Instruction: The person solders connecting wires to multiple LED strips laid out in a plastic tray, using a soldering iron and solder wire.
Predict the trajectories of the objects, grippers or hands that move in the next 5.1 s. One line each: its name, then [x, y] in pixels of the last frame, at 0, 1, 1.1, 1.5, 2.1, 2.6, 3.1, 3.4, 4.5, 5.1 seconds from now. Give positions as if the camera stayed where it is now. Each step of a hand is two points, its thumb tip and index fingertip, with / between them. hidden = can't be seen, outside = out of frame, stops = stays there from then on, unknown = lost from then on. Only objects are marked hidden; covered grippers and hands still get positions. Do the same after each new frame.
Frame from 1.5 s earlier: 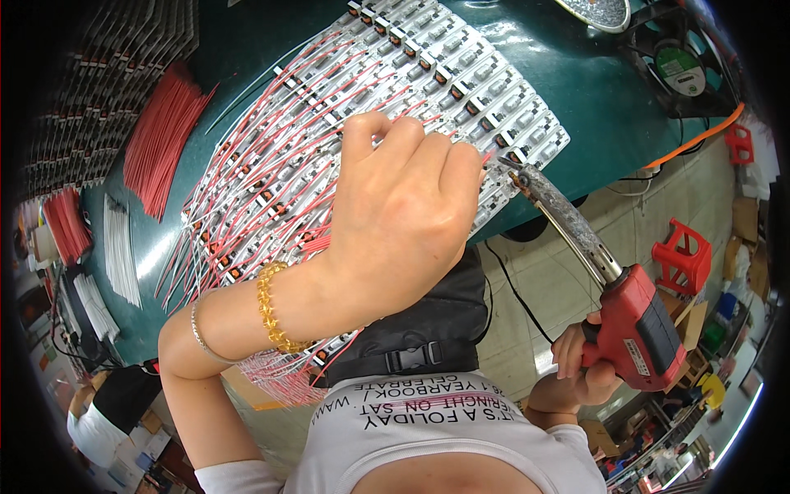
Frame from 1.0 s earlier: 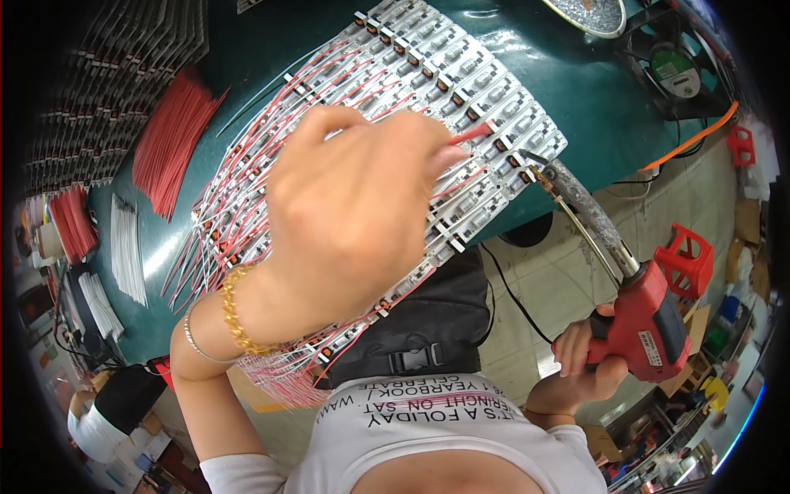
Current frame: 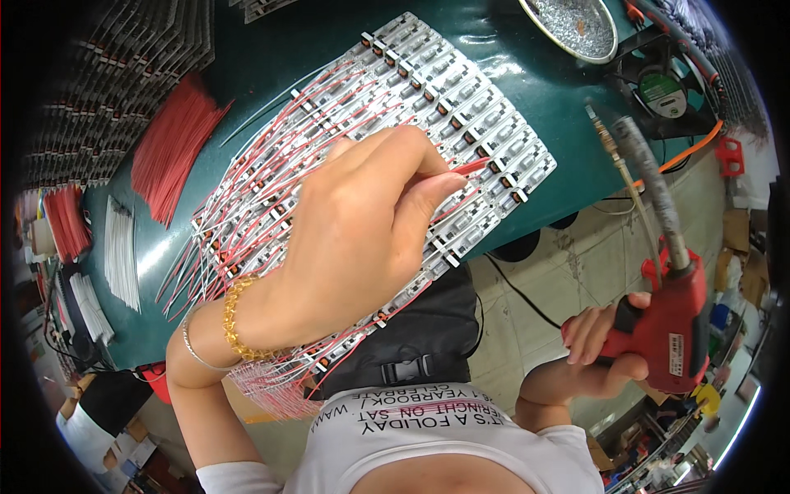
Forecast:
red soldering gun: [676, 315] [623, 336] [623, 336] [635, 335] [608, 342] [612, 345] [615, 344] [683, 342] [638, 323] [622, 307]
bunch of red wires: [454, 172] [412, 227] [412, 227] [489, 221] [415, 231] [418, 231] [417, 234] [473, 211] [443, 174] [461, 172]
left hand: [443, 189]/[434, 189] [462, 208]/[462, 212] [461, 208]/[462, 213] [480, 232]/[459, 236] [476, 224]/[472, 232] [479, 223]/[471, 234] [475, 224]/[467, 238] [462, 214]/[446, 216] [441, 196]/[428, 187] [445, 185]/[432, 182]
right hand: [641, 381]/[629, 273] [598, 387]/[579, 321] [601, 387]/[581, 319] [615, 394]/[588, 313] [588, 394]/[568, 337] [593, 393]/[577, 326] [591, 393]/[576, 322] [639, 393]/[653, 290] [620, 389]/[588, 296] [605, 369]/[574, 292]

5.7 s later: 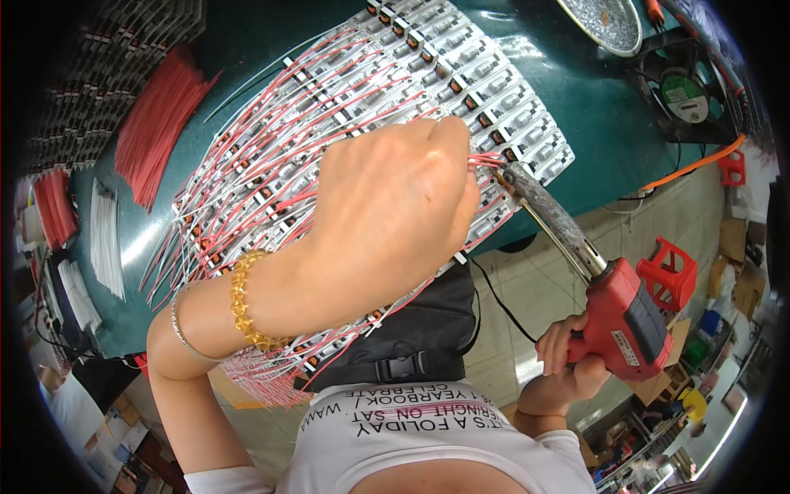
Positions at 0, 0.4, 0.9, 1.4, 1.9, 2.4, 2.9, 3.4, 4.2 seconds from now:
red soldering gun: [623, 311] [628, 323] [654, 329] [639, 348] [745, 357] hidden hidden hidden [556, 286]
LED strip panel with red and white wires: [377, 167] [377, 167] [377, 167] [352, 191] [335, 177] [97, 280] [227, 404] [239, 321] [232, 356]
bunch of red wires: [475, 162] [476, 163] [254, 35] [306, 49] [293, 47] hidden hidden hidden [145, 346]
left hand: [454, 170]/[442, 169] [454, 171]/[441, 170] [295, 62]/[267, 57] [345, 77]/[288, 73] [318, 72]/[293, 75] [71, 348]/[60, 317] [204, 444]/[199, 437] [201, 331]/[205, 332] [145, 334]/[134, 327]
right hand: [601, 368]/[576, 309] [599, 382]/[579, 305] [624, 370]/[600, 282] [620, 352]/[602, 273] [682, 264]/[705, 235] unknown

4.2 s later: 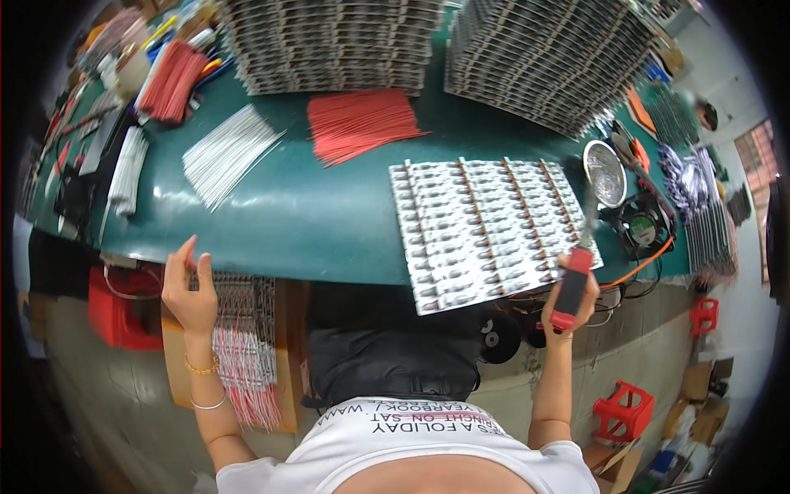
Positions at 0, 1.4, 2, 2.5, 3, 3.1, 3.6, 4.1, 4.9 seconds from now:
red soldering gun: [574, 282] [588, 219] stops
bunch of red wires: [189, 263] [312, 144] [321, 136] [325, 144] [328, 136] [331, 136] [340, 128] [343, 132] [376, 139]
left hand: [200, 254]/[191, 240] [357, 133]/[352, 118] [390, 125]/[380, 118] [395, 134]/[384, 129] [381, 134]/[379, 121] [379, 133]/[379, 120] [361, 122]/[361, 113] [363, 128]/[361, 119] [377, 139]/[382, 133]
right hand: [564, 278]/[580, 266] [590, 257]/[607, 220] [600, 266]/[612, 231] [600, 294]/[614, 246] [545, 320]/[569, 284] [553, 322]/[578, 281] [722, 338]/[740, 288] [698, 321]/[709, 280] [581, 315]/[607, 315]

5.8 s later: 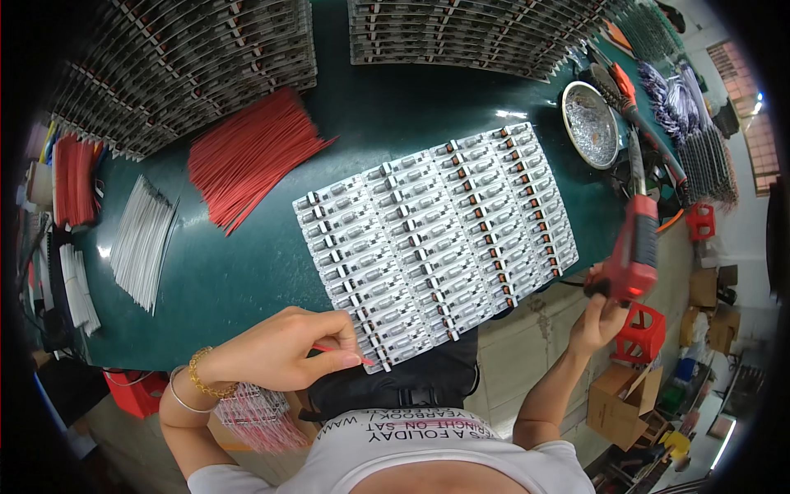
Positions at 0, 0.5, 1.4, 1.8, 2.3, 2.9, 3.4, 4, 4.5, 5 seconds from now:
red soldering gun: [636, 247] [628, 295] [454, 334] [456, 342] [464, 341] [458, 345] [460, 353] [477, 360] [472, 368] [492, 368]
white LED strip panel: [442, 241] [474, 222] [467, 230] stops
bunch of red wires: [331, 350] [381, 340] [287, 252] [288, 252] [286, 252] [290, 259] [291, 259] [299, 271] stops
left hand: [357, 364]/[347, 355] [428, 346]/[419, 338] [329, 235]/[316, 238] [328, 234]/[317, 237] [329, 234]/[318, 236] [336, 247]/[325, 249] [336, 245]/[325, 248] [345, 260]/[337, 262] [346, 258]/[339, 259] [348, 268]/[340, 266]
right hand: [596, 290]/[620, 262] [631, 326]/[609, 265] [497, 414]/[471, 336] [477, 409]/[468, 352] [479, 418]/[468, 330] [486, 418]/[465, 355] [487, 429]/[468, 345] [498, 428]/[469, 361] [491, 432]/[475, 352] [511, 428]/[478, 356]

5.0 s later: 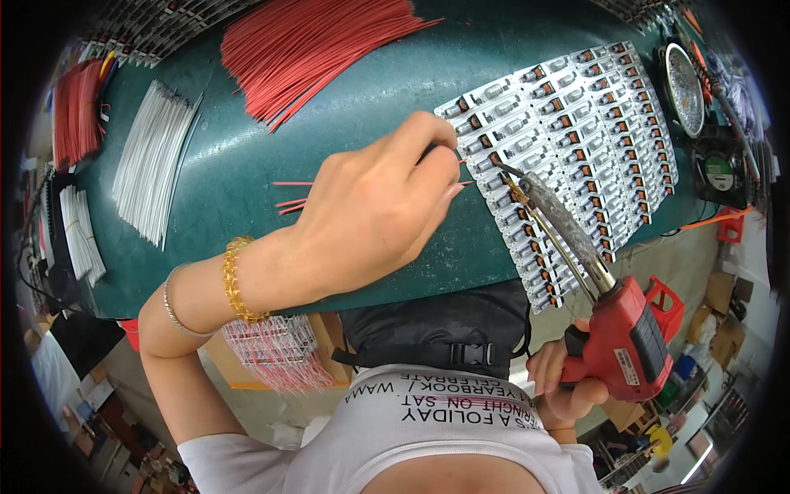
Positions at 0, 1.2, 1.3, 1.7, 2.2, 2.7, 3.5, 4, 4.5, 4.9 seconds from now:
red soldering gun: [626, 331] [639, 327] [641, 326] [638, 332] [618, 355] [614, 355] [621, 354] [615, 359] stops
bunch of red wires: [373, 186] [359, 178] stops
bunch of red wires: hidden [323, 36] [325, 33] [353, 56] [423, 214] [429, 214] [430, 213] [437, 226] stops
left hand: [439, 184]/[434, 180] [376, 52]/[372, 39] [370, 40]/[363, 31] [387, 59]/[372, 64] [453, 206]/[435, 211] [454, 207]/[436, 212] [455, 204]/[438, 209] [462, 219]/[445, 228] [462, 218]/[446, 228] [460, 216]/[447, 222]
right hand: [605, 400]/[565, 309] [612, 382]/[590, 300] [614, 380]/[594, 301] [614, 382]/[594, 306] [599, 416]/[576, 328] [578, 414]/[557, 331] [588, 414]/[567, 326] [590, 422]/[564, 338] [579, 420]/[564, 339] [591, 419]/[566, 336]

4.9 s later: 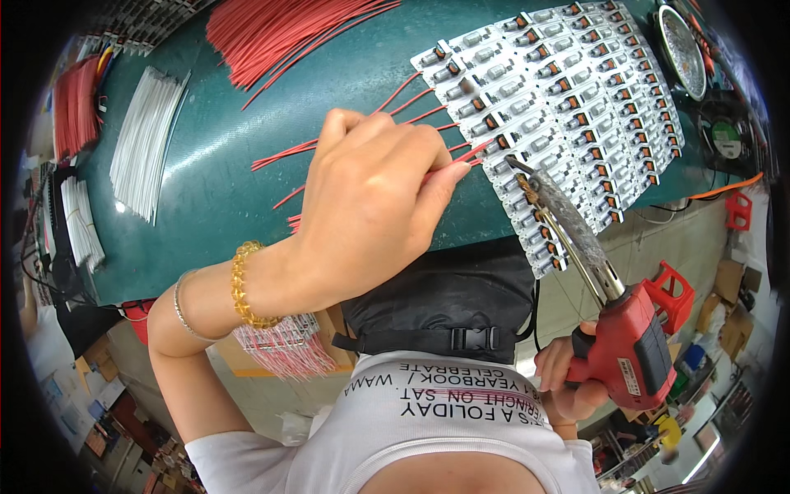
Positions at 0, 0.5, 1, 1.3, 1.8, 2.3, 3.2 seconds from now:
red soldering gun: [631, 338] [615, 345] [632, 346] [645, 348] [624, 363] [633, 362] [623, 375]
bunch of red wires: [423, 182] [435, 201] [434, 201] [415, 183] [418, 216] [418, 216] [432, 235]
left hand: [446, 170]/[430, 174] [456, 193]/[448, 192] [451, 189]/[443, 191] [432, 193]/[426, 187] [468, 202]/[457, 214] [468, 204]/[457, 216] [480, 228]/[471, 237]
right hand: [601, 402]/[573, 309] [589, 408]/[566, 326] [603, 408]/[582, 314] [617, 420]/[594, 316] [594, 426]/[582, 341] [603, 422]/[593, 332] [589, 428]/[579, 347]

